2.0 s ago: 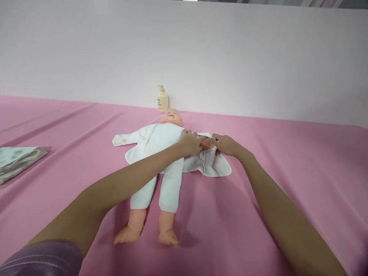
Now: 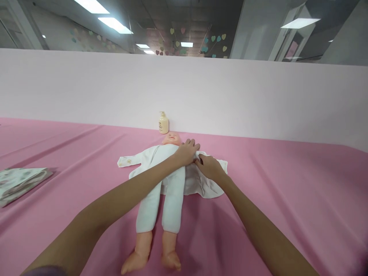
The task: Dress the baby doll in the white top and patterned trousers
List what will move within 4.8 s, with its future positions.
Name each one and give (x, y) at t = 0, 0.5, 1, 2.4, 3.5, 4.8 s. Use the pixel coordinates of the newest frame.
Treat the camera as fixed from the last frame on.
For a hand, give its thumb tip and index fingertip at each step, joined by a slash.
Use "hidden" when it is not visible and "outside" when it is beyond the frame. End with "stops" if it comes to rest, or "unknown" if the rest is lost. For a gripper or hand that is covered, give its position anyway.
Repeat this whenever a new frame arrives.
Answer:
baby doll: (166, 182) (166, 175) stops
white baby top: (194, 175) (193, 170) (193, 169) (191, 165) (188, 169) (190, 173)
left hand: (193, 157)/(196, 149) (184, 146)/(185, 149) (181, 145)/(181, 148) (165, 154)/(169, 151) (143, 194)/(148, 190) (131, 177)/(124, 176)
right hand: (198, 159)/(202, 165) (199, 154)/(203, 160) (208, 164)/(209, 162) (195, 197)/(200, 201) (194, 204)/(188, 199) (208, 186)/(208, 182)

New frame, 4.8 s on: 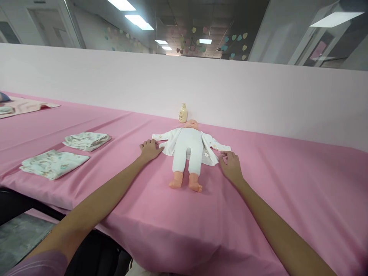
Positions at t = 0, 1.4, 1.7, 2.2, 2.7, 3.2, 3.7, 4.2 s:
right hand: (220, 156)/(220, 155) (224, 154)/(227, 154) (223, 164)/(225, 158) (210, 136)/(212, 135) (205, 131)/(207, 135) (209, 133)/(211, 138) (226, 147)/(228, 148) (223, 146)/(229, 149)

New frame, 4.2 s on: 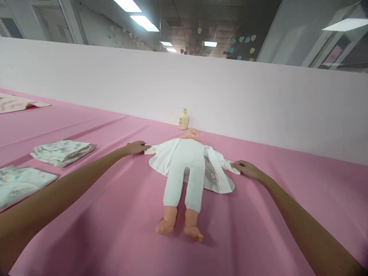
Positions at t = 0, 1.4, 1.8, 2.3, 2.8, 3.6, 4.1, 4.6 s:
white baby top: (211, 166) (211, 166) (212, 168) (212, 171) (213, 171) (218, 169) (217, 171) (214, 173)
left hand: (151, 146)/(146, 149) (165, 177)/(171, 175) (163, 173)/(164, 175) (221, 147)/(223, 147) (218, 154)/(214, 152) (220, 147)/(218, 149) (221, 149)/(219, 148) (218, 145)/(218, 147)
right hand: (230, 164)/(236, 167) (225, 195)/(215, 188) (234, 183)/(234, 179) (233, 187)/(240, 193) (236, 182)/(242, 191) (242, 183)/(244, 190) (240, 182)/(245, 193) (237, 191)/(246, 194)

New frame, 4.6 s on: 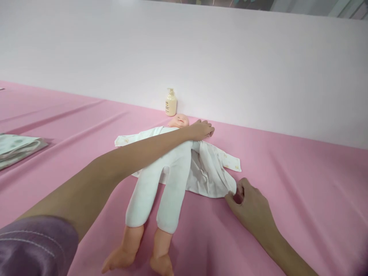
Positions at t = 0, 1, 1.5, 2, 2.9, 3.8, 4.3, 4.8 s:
left hand: (210, 134)/(210, 136) outside outside unknown
right hand: (229, 191)/(241, 195) (221, 267)/(214, 272) unknown

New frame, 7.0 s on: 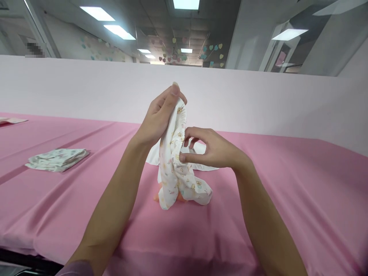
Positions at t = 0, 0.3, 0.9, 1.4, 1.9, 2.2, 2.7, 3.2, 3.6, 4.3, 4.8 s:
patterned baby trousers: (175, 161) (175, 151) (182, 146) (180, 143) (173, 150) (177, 153) (182, 156) (183, 155) (177, 167) (177, 165) (172, 176)
left hand: (175, 76)/(180, 108) (174, 74)/(172, 104) (180, 121)/(172, 125) (181, 124)/(173, 125) (174, 119)/(171, 125) (174, 127)/(171, 127) (172, 138)/(170, 136) (169, 157)/(173, 151) (167, 159)/(167, 156) (160, 173)/(166, 170) (158, 174)/(162, 176)
right hand: (181, 157)/(179, 146) (180, 146)/(178, 142) (197, 116)/(198, 120) (185, 138)/(183, 137) (183, 142)/(184, 143) (182, 144)/(177, 140) (185, 136)/(180, 140) (181, 146)/(174, 142) (179, 171)/(172, 164) (180, 161)/(172, 161) (171, 175)/(165, 169)

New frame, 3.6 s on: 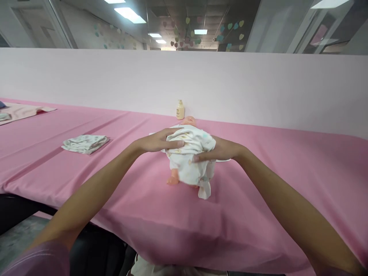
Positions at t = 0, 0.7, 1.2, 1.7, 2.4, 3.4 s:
patterned baby trousers: (191, 156) (191, 153) (185, 163) (178, 184) (180, 185) (187, 177)
left hand: (183, 147)/(181, 145) (176, 159)/(180, 158) (173, 161)/(176, 163) (169, 177)/(170, 176) (171, 174)/(173, 174) (170, 163)/(176, 155)
right hand: (193, 159)/(186, 153) (195, 149)/(187, 149) (186, 162)/(179, 156) unknown

